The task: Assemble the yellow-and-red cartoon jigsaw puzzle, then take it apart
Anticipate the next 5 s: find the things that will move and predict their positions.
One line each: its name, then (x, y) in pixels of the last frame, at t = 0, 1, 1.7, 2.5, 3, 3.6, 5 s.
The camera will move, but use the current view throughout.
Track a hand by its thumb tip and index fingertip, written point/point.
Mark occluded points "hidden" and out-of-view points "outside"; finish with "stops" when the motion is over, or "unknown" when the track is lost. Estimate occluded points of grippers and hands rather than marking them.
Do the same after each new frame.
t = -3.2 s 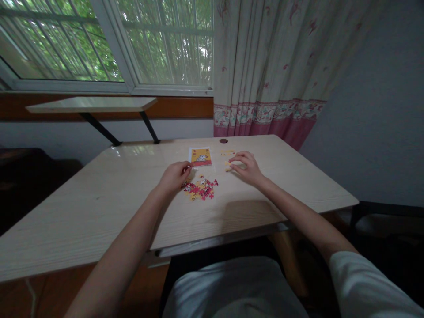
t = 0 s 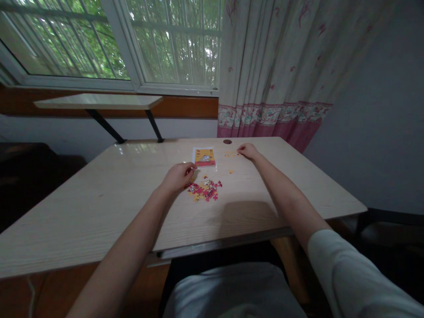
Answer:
yellow puzzle piece with dark spot: hidden hidden (203, 176) (217, 169) (224, 164) (236, 152) (248, 154)
plain yellow puzzle piece: (231, 172) (222, 173) (223, 175) (224, 175) (224, 175) (224, 175) (227, 175)
left hand: (193, 171)/(196, 170) (191, 173)/(194, 173) (206, 177)/(205, 177) (218, 168)/(214, 169) unknown
right hand: (238, 152)/(238, 151) (225, 174)/(223, 172) (226, 176)/(223, 175) (221, 174)/(220, 168) (225, 168)/(225, 164) (239, 154)/(238, 151) (230, 177)/(227, 178)

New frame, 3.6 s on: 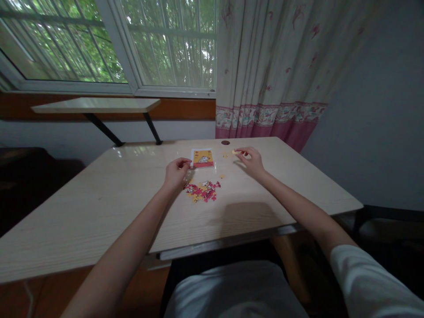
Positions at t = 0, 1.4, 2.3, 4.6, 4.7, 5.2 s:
yellow puzzle piece with dark spot: (234, 153) (246, 154) stops
white puzzle piece: hidden hidden (205, 183) (231, 180) stops
left hand: (190, 164)/(192, 163) (190, 168)/(193, 167) (207, 184)/(208, 183) unknown
right hand: (237, 154)/(236, 151) (228, 178)/(226, 178) (231, 173)/(229, 175) (235, 181)/(234, 179) stops

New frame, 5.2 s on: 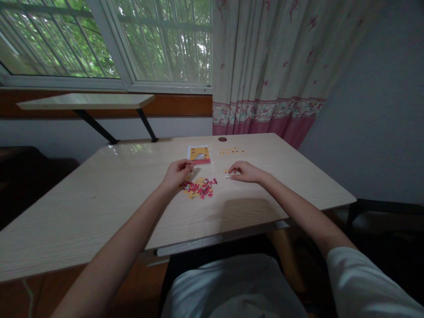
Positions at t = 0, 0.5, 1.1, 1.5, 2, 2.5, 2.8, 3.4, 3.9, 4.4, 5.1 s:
red puzzle piece: (215, 181) (216, 184) (216, 186) (217, 187) (217, 187) (218, 185) (216, 177) (223, 161) (225, 173) (235, 178) (237, 176)
left hand: (193, 168)/(194, 165) (196, 169)/(197, 168) (198, 170)/(199, 169) (202, 175)/(205, 174) (211, 181)/(215, 183) (213, 185)/(215, 189) (211, 178)/(212, 180) (203, 173)/(205, 174) (192, 170)/(194, 171) stops
right hand: (230, 178)/(229, 174) (220, 185)/(219, 182) (218, 189)/(218, 186) (222, 188)/(220, 187) (223, 188)/(218, 188) (224, 186)/(219, 186) (218, 180)/(216, 177) (225, 166)/(225, 162) (229, 177)/(228, 173) (239, 182)/(237, 180) (240, 178)/(239, 177)

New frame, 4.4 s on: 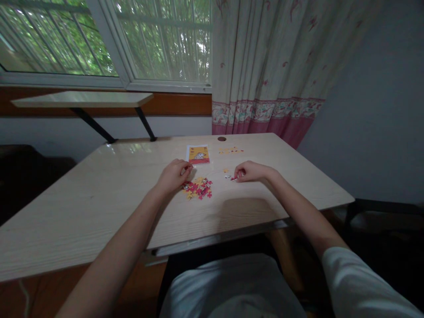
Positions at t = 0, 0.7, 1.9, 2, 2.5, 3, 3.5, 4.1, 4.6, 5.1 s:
yellow puzzle piece: hidden hidden (199, 179) (199, 179) (200, 176) (212, 173) (223, 161) (232, 165) (233, 169) (233, 169)
left hand: (191, 168)/(192, 170) (190, 169)/(191, 171) (200, 180)/(201, 178) (200, 180)/(201, 178) (201, 177)/(201, 177) (212, 173)/(210, 167) (200, 166)/(201, 164) (190, 170)/(193, 170) (190, 171)/(194, 171) (202, 182)/(202, 181)
right hand: (238, 182)/(236, 179) (239, 178)/(238, 177) (232, 173)/(231, 175) (231, 174)/(230, 176) (228, 173)/(227, 174) (213, 179)/(212, 172) (223, 167)/(222, 161) (233, 168)/(232, 164) (235, 173)/(234, 169) (235, 172)/(234, 169)

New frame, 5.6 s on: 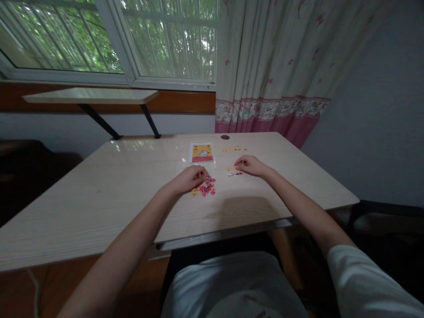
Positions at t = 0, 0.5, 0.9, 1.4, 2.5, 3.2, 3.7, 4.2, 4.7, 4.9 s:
yellow-and-white puzzle piece: (205, 176) (213, 171) (216, 173) (237, 153) (252, 171) hidden hidden hidden hidden hidden
yellow puzzle piece with dark spot: hidden hidden hidden hidden (201, 177) (201, 170) (201, 166) (208, 169) (214, 173) (226, 160)
left hand: (205, 178)/(206, 180) (212, 175)/(209, 170) (214, 177)/(211, 168) (198, 171)/(201, 165) (201, 175)/(203, 177) (202, 171)/(202, 172) (204, 169)/(202, 168) (211, 175)/(205, 168) (214, 176)/(208, 168) (206, 170)/(203, 166)
right hand: (237, 168)/(235, 167) (219, 176)/(216, 171) (218, 179)/(216, 173) (238, 157)/(237, 153) (254, 176)/(252, 173) (247, 176)/(247, 174) (245, 172)/(245, 172) (218, 176)/(215, 170) (217, 177)/(216, 172) (226, 165)/(225, 160)

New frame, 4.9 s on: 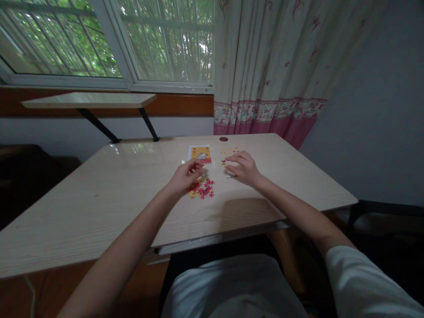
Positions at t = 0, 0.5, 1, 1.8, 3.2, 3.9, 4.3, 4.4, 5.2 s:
yellow puzzle piece with dark spot: (224, 162) (230, 156) (235, 151) (247, 150) stops
left hand: (204, 172)/(202, 168) (192, 171)/(195, 171) (193, 171)/(195, 172) (191, 170)/(193, 170) (193, 171)/(194, 173) (194, 175)/(194, 176) (198, 181)/(201, 181) (197, 180)/(201, 180) (206, 179)/(206, 179)
right hand: (225, 167)/(224, 162) (231, 161)/(230, 156) (238, 154)/(236, 148) (249, 152)/(249, 150) (250, 152)/(247, 152) (238, 154)/(235, 154) (212, 179)/(207, 180) (213, 178)/(209, 180) (211, 177)/(212, 177)

